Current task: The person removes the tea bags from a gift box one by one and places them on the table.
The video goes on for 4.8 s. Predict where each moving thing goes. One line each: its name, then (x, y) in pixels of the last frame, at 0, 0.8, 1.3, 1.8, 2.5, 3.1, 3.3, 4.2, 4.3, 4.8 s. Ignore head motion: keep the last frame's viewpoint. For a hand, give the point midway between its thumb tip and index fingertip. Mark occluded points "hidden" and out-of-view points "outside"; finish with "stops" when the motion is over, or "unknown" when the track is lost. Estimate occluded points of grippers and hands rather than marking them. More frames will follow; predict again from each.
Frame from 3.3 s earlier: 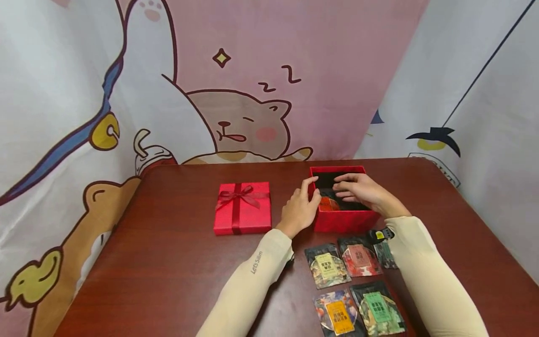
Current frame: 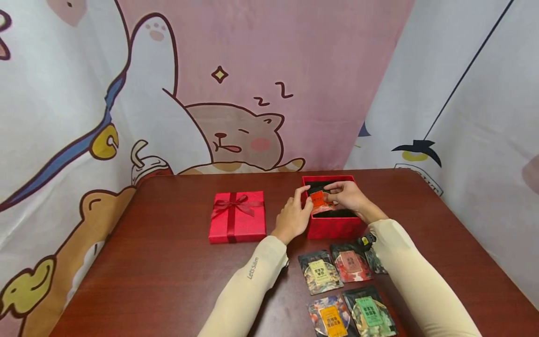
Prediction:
orange and black tea bag packet: (322, 201) (325, 198) (328, 199) (331, 199) (335, 204) (337, 209) (337, 211) (342, 220) (342, 222) (345, 228)
right hand: (330, 193) (337, 191) (342, 192) (345, 192) (349, 196) (352, 200) (353, 202) (357, 211) (358, 213) (361, 218)

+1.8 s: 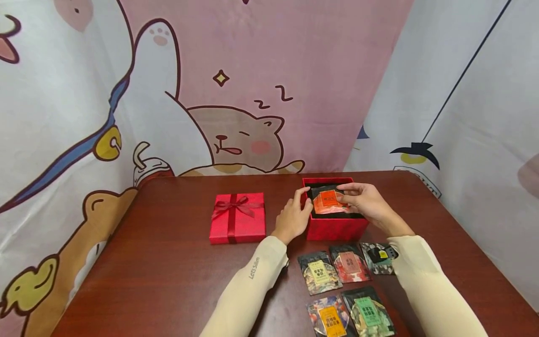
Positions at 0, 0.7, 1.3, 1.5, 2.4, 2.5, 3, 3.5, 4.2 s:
orange and black tea bag packet: (330, 200) (333, 205) (336, 210) (336, 211) (341, 221) (341, 222) (344, 228) (346, 232) (353, 242)
right hand: (343, 193) (348, 197) (351, 201) (352, 203) (356, 212) (357, 213) (359, 219) (360, 224) (366, 232)

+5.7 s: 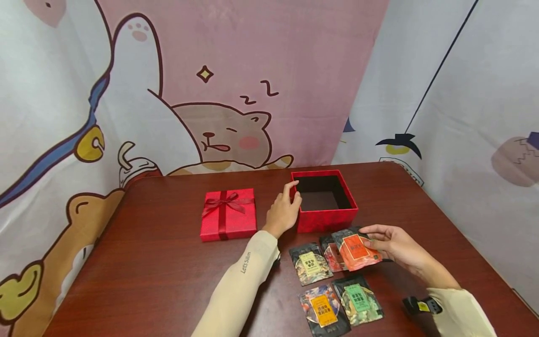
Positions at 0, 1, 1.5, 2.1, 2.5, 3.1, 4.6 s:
orange and black tea bag packet: (356, 248) (365, 257) (369, 262) (374, 266) (376, 269) (380, 274) (392, 283)
right hand: (367, 238) (376, 247) (379, 252) (385, 256) (388, 259) (390, 263) (403, 273)

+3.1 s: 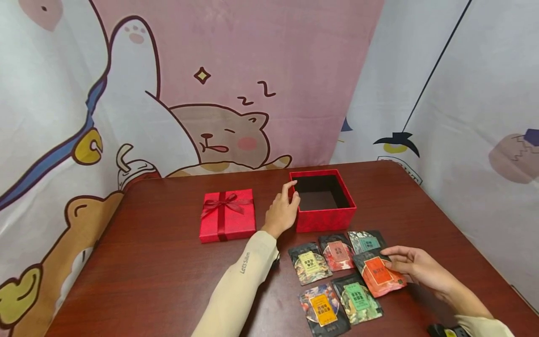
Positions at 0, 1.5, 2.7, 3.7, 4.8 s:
orange and black tea bag packet: (379, 272) (391, 282) stops
right hand: (390, 261) (402, 271) (409, 269) (414, 267) (400, 244)

